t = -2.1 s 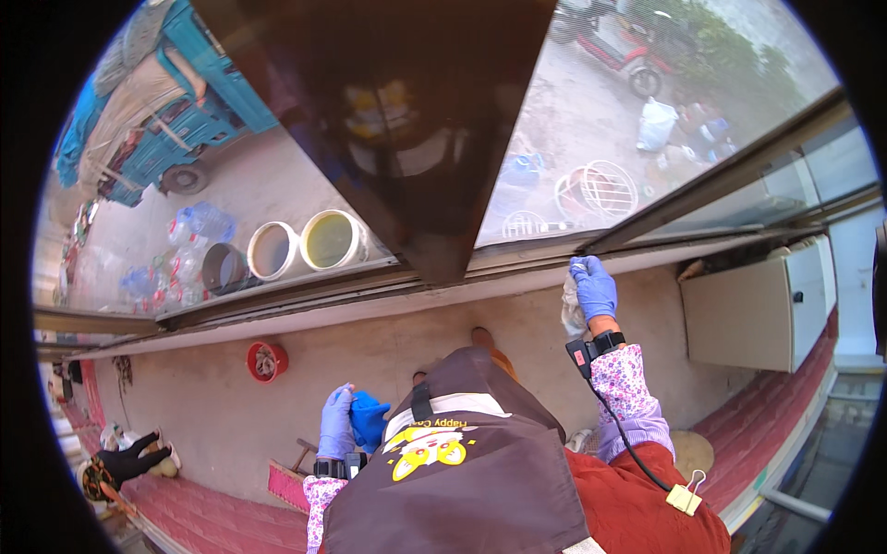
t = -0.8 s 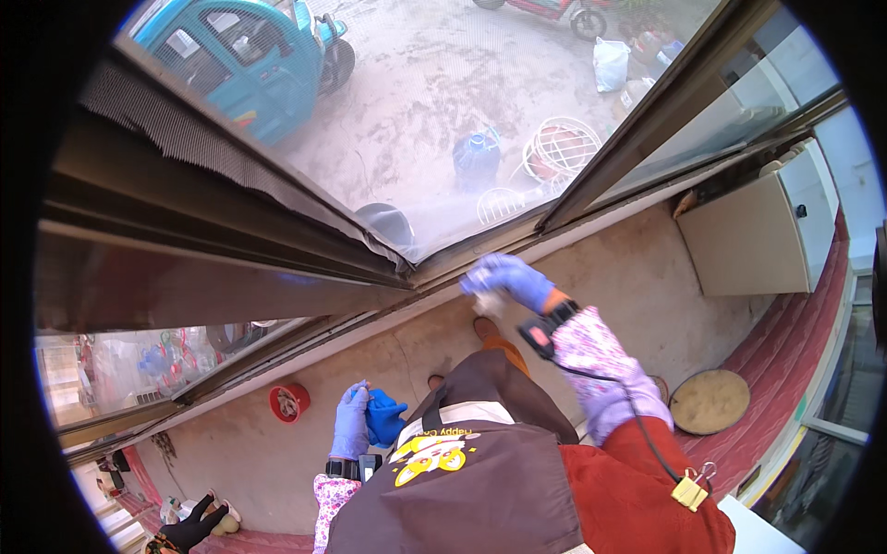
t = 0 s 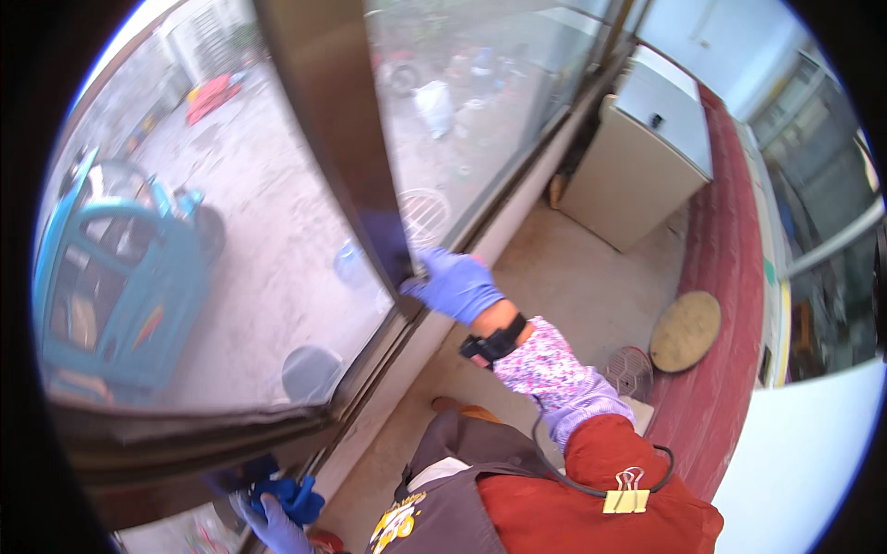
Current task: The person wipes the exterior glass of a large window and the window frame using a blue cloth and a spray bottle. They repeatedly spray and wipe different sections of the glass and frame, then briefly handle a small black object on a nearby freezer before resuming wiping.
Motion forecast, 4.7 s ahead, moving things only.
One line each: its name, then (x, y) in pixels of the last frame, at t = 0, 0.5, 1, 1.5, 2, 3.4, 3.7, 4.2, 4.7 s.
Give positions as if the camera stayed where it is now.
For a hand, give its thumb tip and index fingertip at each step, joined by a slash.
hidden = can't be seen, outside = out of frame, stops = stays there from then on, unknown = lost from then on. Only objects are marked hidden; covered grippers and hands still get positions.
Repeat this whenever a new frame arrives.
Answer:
blue cloth: (291, 499) (299, 486) (297, 485) (298, 466) (290, 458) (281, 453) (279, 447) (287, 465) outside
dirty white rag: (474, 263) (462, 264) (426, 325) (387, 373) (394, 388) (729, 301) (695, 353) (526, 495) (468, 541)
brown-framed sliding window panel: (464, 125) (477, 82) (369, 173) (295, 324) (344, 295) (350, 379) stops
left hand: (260, 491)/(243, 478) (258, 467)/(251, 473) (258, 460)/(252, 455) (257, 428)/(239, 417) (248, 420)/(228, 412) (236, 412)/(218, 398) (236, 405)/(216, 394) (247, 436)/(240, 421) outside/(405, 532)
right hand: (405, 286)/(416, 256) (395, 306)/(410, 281) (350, 368)/(364, 342) (318, 406)/(323, 383) (330, 430)/(325, 395) (743, 277)/(767, 266) (694, 340)/(706, 323) (519, 482)/(522, 458) (479, 532)/(468, 500)

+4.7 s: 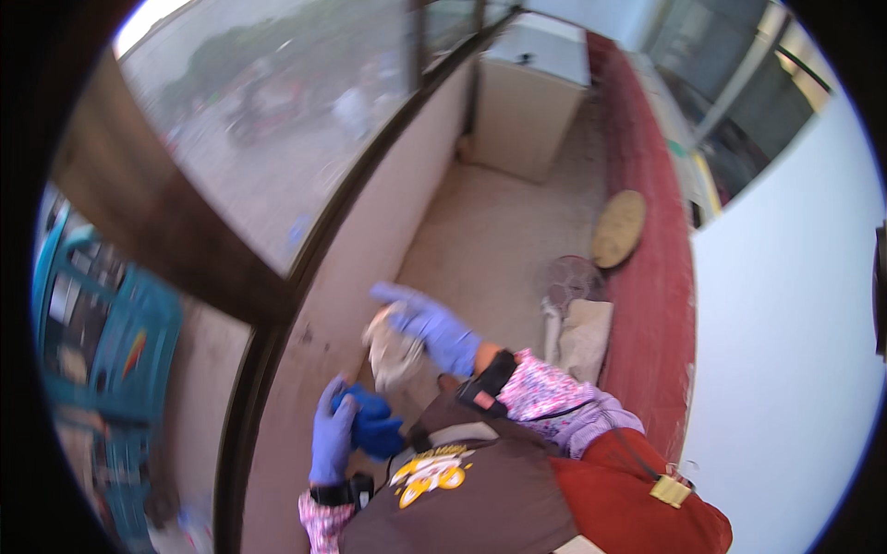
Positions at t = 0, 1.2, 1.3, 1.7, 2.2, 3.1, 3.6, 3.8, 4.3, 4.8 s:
blue cloth: (371, 422) (377, 436) (384, 430) (358, 429) (372, 412) (409, 363) (458, 311) (511, 290) (532, 226) (405, 407)
dirty white rag: (392, 346) (335, 402) (332, 401) (305, 412) (298, 457) (265, 410) (271, 408) (256, 404) (249, 426) (251, 400)
left hand: (352, 399)/(346, 380) (337, 411)/(334, 388) (333, 412)/(331, 389) (299, 432)/(299, 408) (278, 480)/(283, 451) (264, 416)/(254, 403) (256, 411)/(248, 396) (252, 408)/(250, 396) (242, 428)/(240, 418) (239, 398)/(245, 391)
right hand: (393, 319)/(380, 295) (352, 388)/(342, 371) (357, 398)/(337, 388) (357, 435)/(346, 427) (372, 406)/(368, 402) (405, 357)/(406, 353) (460, 300)/(456, 307) (516, 264)/(513, 269) (536, 195)/(537, 206) (384, 394)/(387, 391)

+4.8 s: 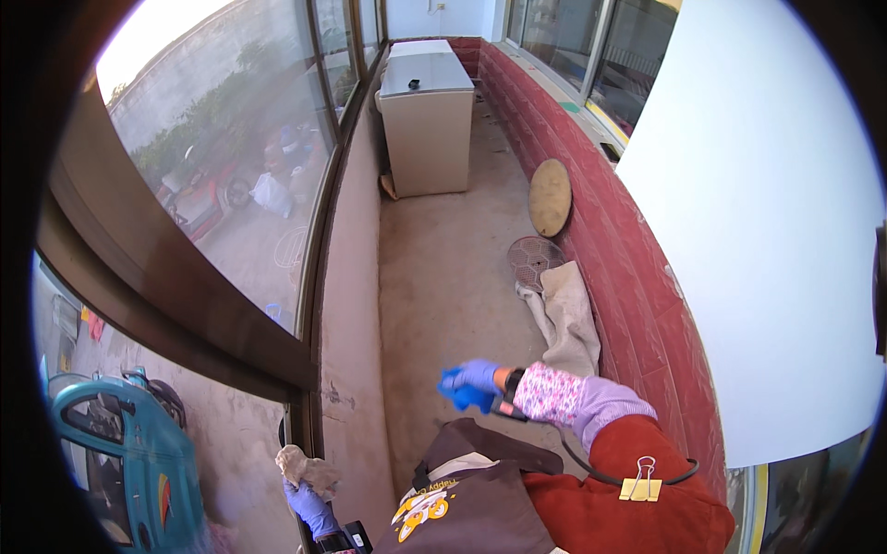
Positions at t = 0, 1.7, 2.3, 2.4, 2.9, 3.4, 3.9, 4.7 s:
blue cloth: (466, 391) (439, 394) (446, 405) (452, 403) (401, 389) (318, 386) (340, 545) (322, 418)
dirty white rag: (306, 470) (336, 470) (330, 473) (336, 467) (354, 472) outside outside outside
left hand: (293, 473)/(296, 463) (332, 483)/(318, 465) (329, 482)/(317, 470) (326, 473)/(313, 464) (352, 481)/(338, 467) outside outside outside
right hand: (442, 385)/(440, 388) (438, 383)/(434, 386) (443, 397)/(443, 394) (447, 395)/(448, 394) (398, 379)/(395, 383) (309, 397)/(319, 388) (350, 540)/(350, 538) (316, 442)/(319, 434)

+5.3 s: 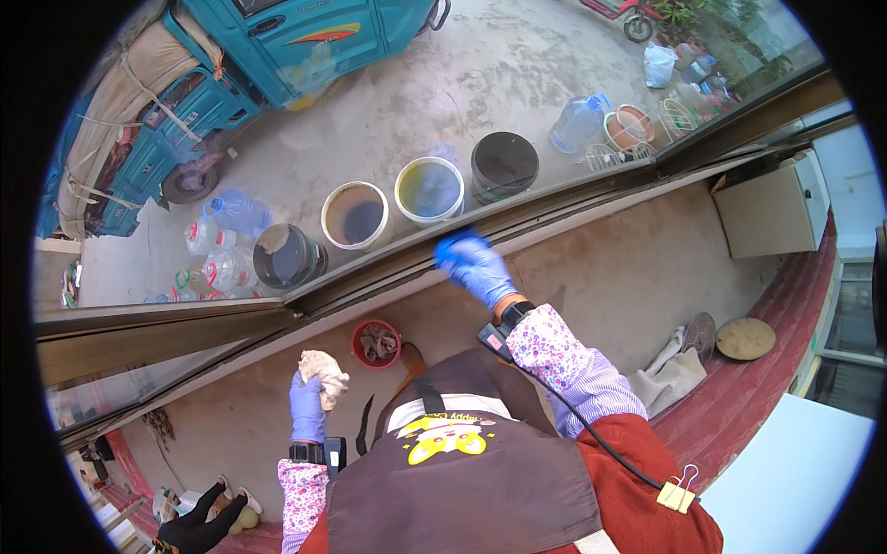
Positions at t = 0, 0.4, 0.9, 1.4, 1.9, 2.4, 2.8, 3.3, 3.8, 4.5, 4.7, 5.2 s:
blue cloth: (456, 249) (595, 232) (495, 233) (555, 256) (521, 334) (577, 335) (598, 329) (608, 300) (662, 286) (659, 280) (662, 288) (664, 314)
dirty white rag: (324, 375) (348, 373) (355, 377) (342, 379) (330, 310) (343, 300) (414, 270) (420, 271) (450, 262) (537, 225) (647, 217) (526, 266)
left hand: (320, 378)/(317, 358) (339, 378)/(337, 357) (350, 382)/(345, 360) (337, 383)/(333, 363) (341, 315)/(336, 298) (365, 289)/(360, 288) (442, 259)/(435, 257) (449, 248)/(444, 251) (482, 233)/(475, 238) (572, 206)/(573, 202) (662, 249)/(668, 244) (500, 268)/(499, 271)
right hand: (455, 266)/(454, 259) (587, 216)/(591, 213) (487, 231)/(493, 225) (555, 241)/(550, 248) (517, 325)/(522, 320) (576, 327)/(577, 326) (597, 319)/(595, 321) (609, 294)/(607, 294) (660, 278)/(658, 279) (660, 276)/(658, 274) (662, 284)/(661, 282) (663, 307)/(664, 304)

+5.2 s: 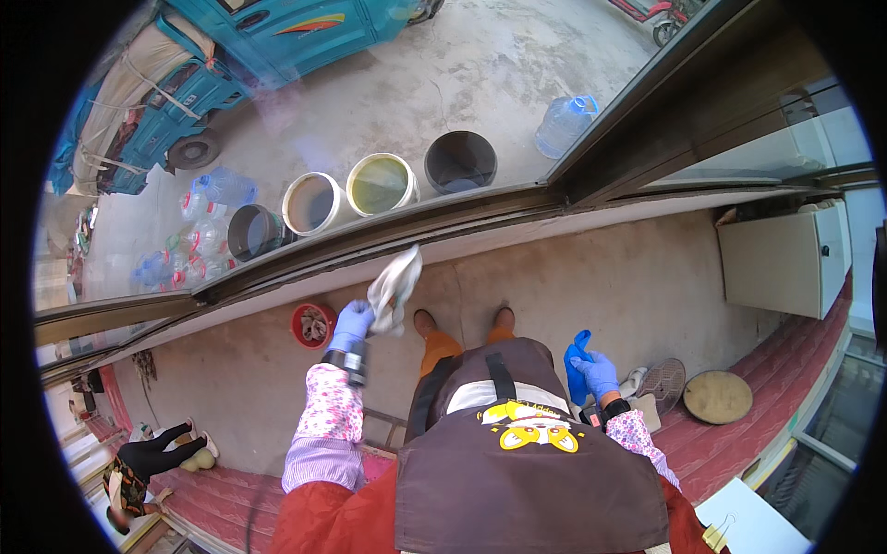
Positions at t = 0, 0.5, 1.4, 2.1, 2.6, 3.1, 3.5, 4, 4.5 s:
blue cloth: (577, 366) (580, 358) (600, 361) (601, 363) (588, 361) (593, 375) (601, 376) (594, 383) (589, 376)
dirty white rag: (394, 288) (346, 265) (474, 228) (518, 281) (436, 212) (470, 224) (500, 213) (447, 235) (479, 218)
left hand: (360, 288)/(365, 289) (324, 262)/(322, 256) (523, 214)/(525, 211) (514, 277)/(516, 270) (435, 228)/(433, 221) (530, 219)/(534, 202) (544, 211)/(553, 204) (441, 240)/(440, 229) (525, 222)/(529, 204)
right hand: (575, 358)/(584, 353) (576, 354)/(585, 349) (599, 360)/(605, 356) (598, 358)/(604, 355) (586, 358)/(593, 354) (592, 372)/(597, 372) (601, 373)/(603, 370) (592, 379)/(596, 379) (589, 373)/(596, 370)

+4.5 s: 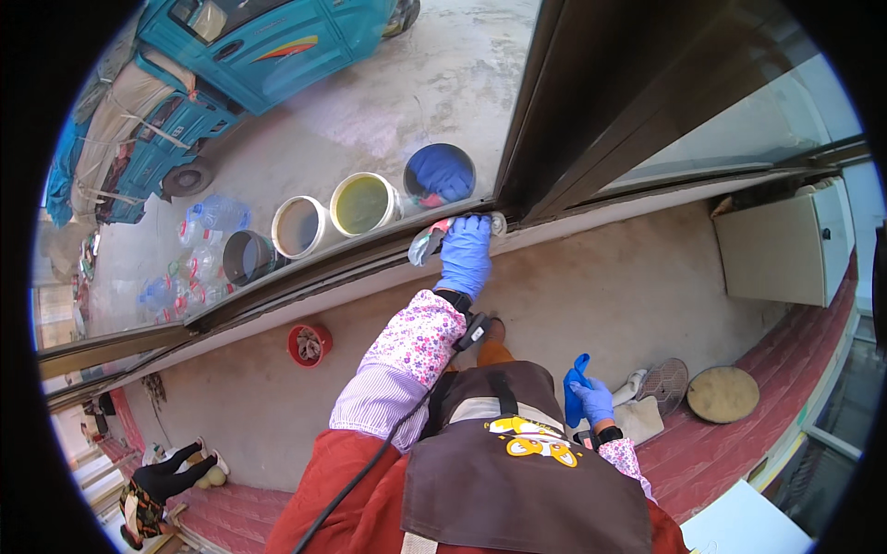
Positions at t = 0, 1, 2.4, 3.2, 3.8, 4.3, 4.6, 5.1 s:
blue cloth: (574, 388) (575, 382) (565, 372) (490, 395) (508, 404) (546, 418) (555, 422) (550, 401)
dirty white rag: (437, 238) (507, 260) (335, 311) (219, 323) (310, 282) (414, 245) (460, 233) (280, 314)
left hand: (485, 238)/(488, 220) (503, 279)/(513, 265) (301, 309)/(301, 288) (230, 315)/(231, 317) (333, 280)/(331, 279) (444, 249)/(441, 242) (486, 234)/(486, 230) (289, 300)/(298, 306)
right hand: (572, 385)/(581, 381) (574, 380)/(582, 376) (564, 364)/(570, 360) (482, 393)/(497, 389) (502, 406)/(512, 405) (545, 413)/(547, 413) (552, 419)/(555, 418) (550, 392)/(551, 390)

